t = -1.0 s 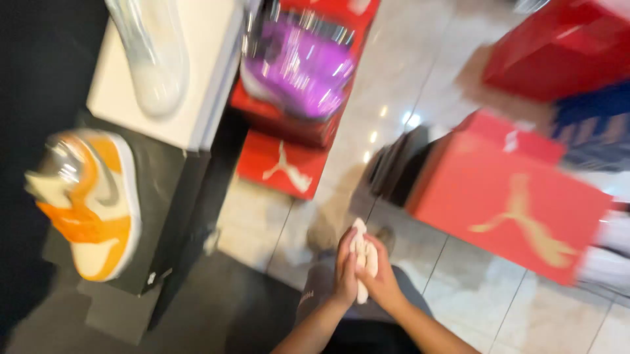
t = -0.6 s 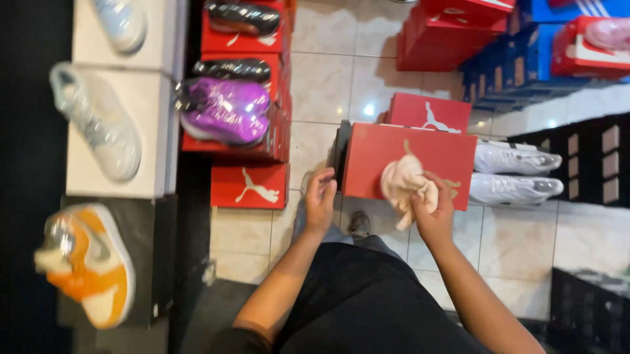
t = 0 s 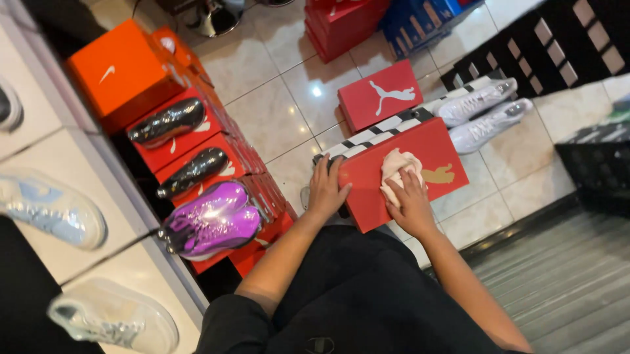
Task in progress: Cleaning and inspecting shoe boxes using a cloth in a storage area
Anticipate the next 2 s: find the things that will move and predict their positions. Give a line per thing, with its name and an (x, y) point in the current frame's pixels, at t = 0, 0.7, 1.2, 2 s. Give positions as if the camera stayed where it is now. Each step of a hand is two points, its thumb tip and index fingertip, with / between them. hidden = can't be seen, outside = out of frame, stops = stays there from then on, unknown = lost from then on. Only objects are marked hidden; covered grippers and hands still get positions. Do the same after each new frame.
cream cleaning cloth: (401, 172) (390, 156) (395, 147) (411, 83)
left hand: (350, 185)/(341, 159) (341, 153)/(351, 135) (346, 144)/(357, 128) (350, 61)/(355, 66)
right hand: (386, 205)/(385, 181) (367, 174)/(377, 158) (370, 165)/(379, 151) (382, 92)/(399, 77)

